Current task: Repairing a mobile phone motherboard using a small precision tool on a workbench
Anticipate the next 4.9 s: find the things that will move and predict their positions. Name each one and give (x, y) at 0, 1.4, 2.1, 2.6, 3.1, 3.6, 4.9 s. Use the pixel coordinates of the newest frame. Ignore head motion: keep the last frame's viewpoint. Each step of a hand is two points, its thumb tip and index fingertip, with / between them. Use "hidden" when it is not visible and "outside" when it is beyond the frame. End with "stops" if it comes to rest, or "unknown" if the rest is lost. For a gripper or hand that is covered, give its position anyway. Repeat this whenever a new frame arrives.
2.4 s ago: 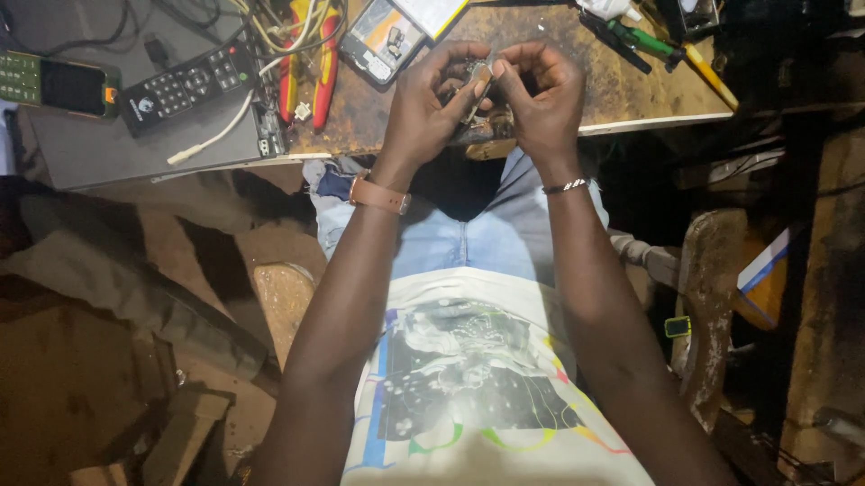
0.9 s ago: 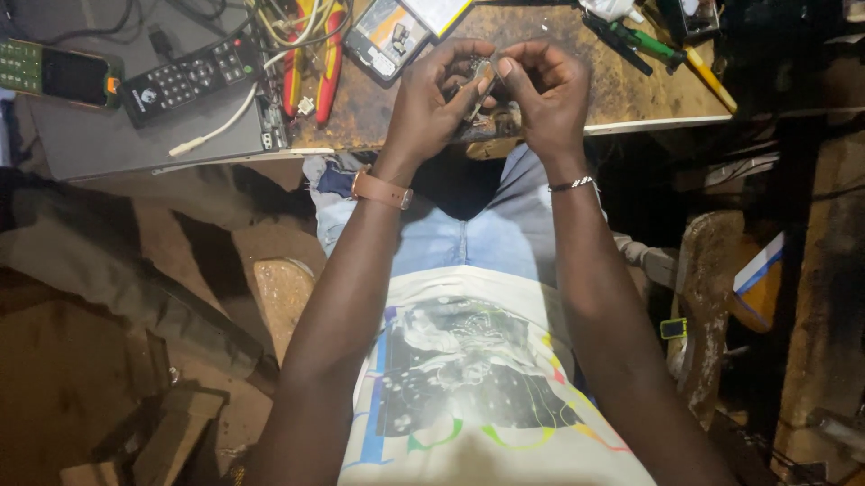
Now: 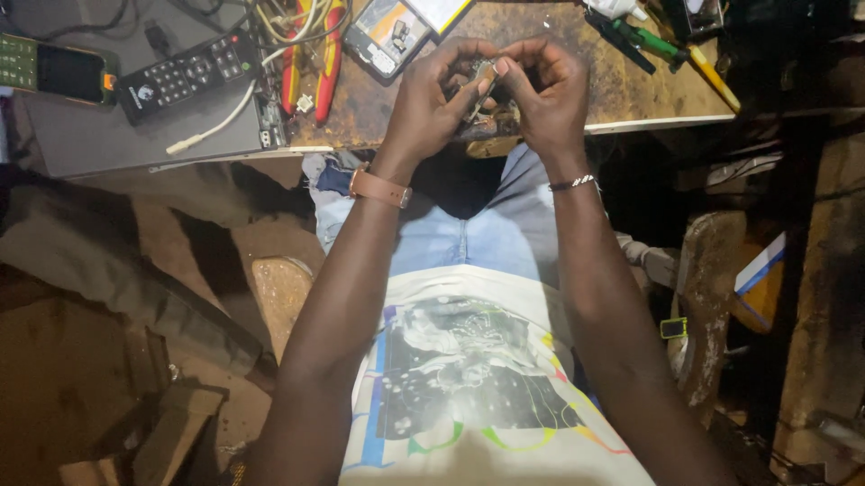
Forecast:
left hand: (490, 78)/(494, 56) (490, 79)/(481, 19) (488, 87)/(499, 36) (490, 87)/(499, 37) (485, 84)/(489, 30) (488, 84)/(493, 34) (479, 74)/(486, 29)
right hand: (497, 59)/(502, 59) (507, 58)/(518, 51) (498, 58)/(505, 61) (502, 57)/(508, 66) (499, 61)/(505, 67) (495, 68)/(500, 60) (516, 55)/(510, 54)

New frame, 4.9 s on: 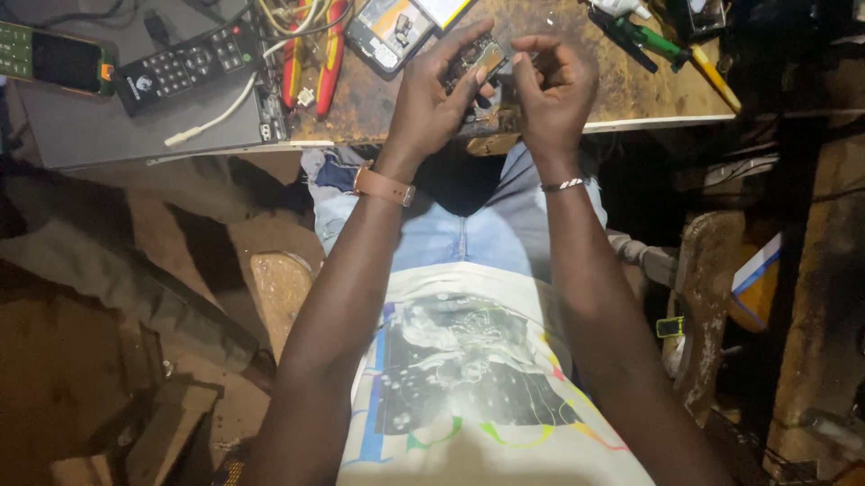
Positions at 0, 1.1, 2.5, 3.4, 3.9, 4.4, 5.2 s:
right hand: (521, 52)/(515, 50) (505, 56)/(507, 64) (501, 55)/(505, 66) (524, 47)/(527, 46) (513, 52)/(515, 49) (512, 51)/(509, 50) (509, 53)/(508, 56)

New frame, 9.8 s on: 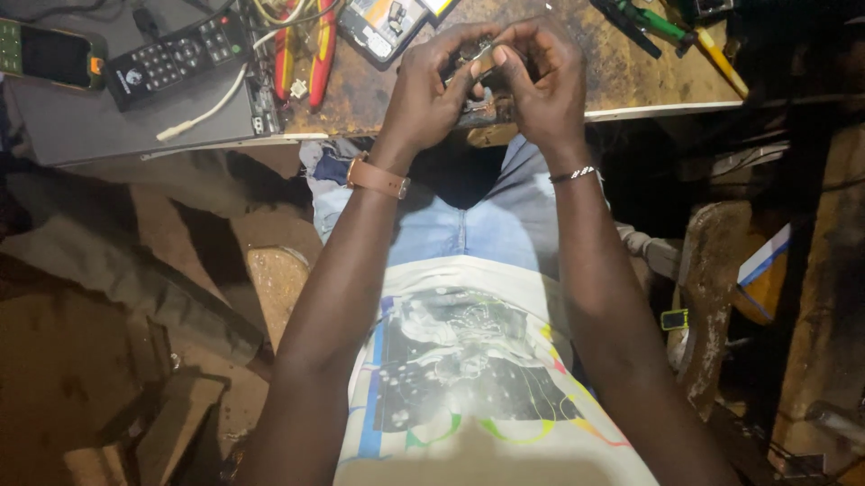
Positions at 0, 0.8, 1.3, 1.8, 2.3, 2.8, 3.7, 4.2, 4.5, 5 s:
left hand: (483, 57)/(495, 32) (485, 60)/(498, 31) (481, 57)/(490, 16) (476, 62)/(490, 10) (483, 61)/(495, 14) (482, 62)/(498, 23) (480, 60)/(490, 21) (476, 51)/(469, 28) (473, 54)/(469, 21) (483, 59)/(489, 30)
right hand: (496, 45)/(497, 46) (495, 51)/(496, 55) (535, 35)/(539, 19) (487, 57)/(495, 49) (495, 53)/(497, 59) (494, 56)/(499, 63) (494, 53)/(499, 59) (509, 53)/(505, 51) (507, 51)/(515, 30) (490, 46)/(505, 45)

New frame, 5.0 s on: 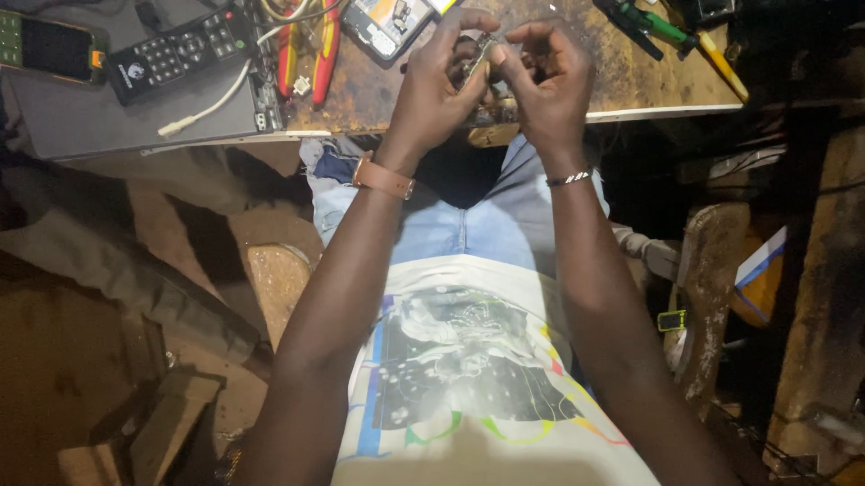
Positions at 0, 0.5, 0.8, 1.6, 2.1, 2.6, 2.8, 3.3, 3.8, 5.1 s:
right hand: (495, 45)/(511, 44) (517, 47)/(513, 44) (529, 53)/(526, 30) (503, 48)/(511, 34) (506, 47)/(511, 39) stops

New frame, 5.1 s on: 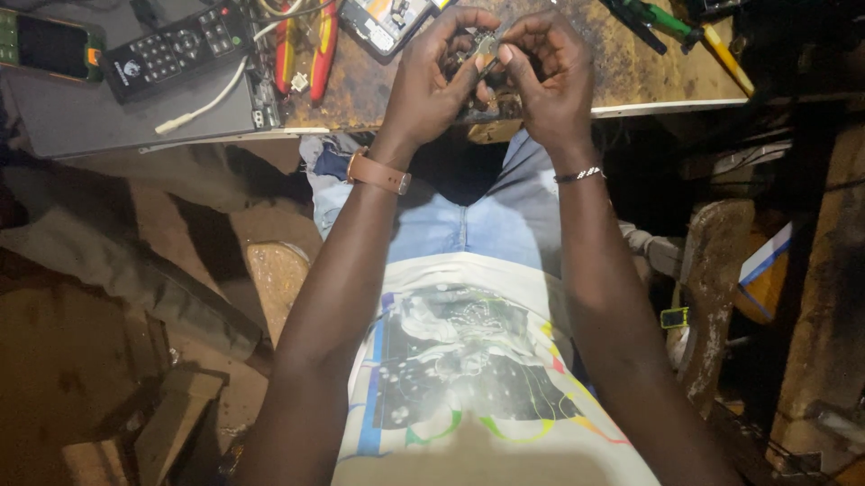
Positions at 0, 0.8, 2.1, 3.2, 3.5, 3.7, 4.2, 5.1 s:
left hand: (485, 54)/(494, 28) (487, 47)/(497, 18) (487, 63)/(497, 5) (488, 63)/(497, 6) (491, 62)/(502, 9) (487, 66)/(500, 14) stops
right hand: (502, 45)/(507, 39) (533, 30)/(546, 26) (502, 50)/(501, 49) (499, 50)/(500, 44) (495, 48)/(502, 46) (500, 46)/(502, 53) (497, 49)/(505, 61) (514, 49)/(505, 46)

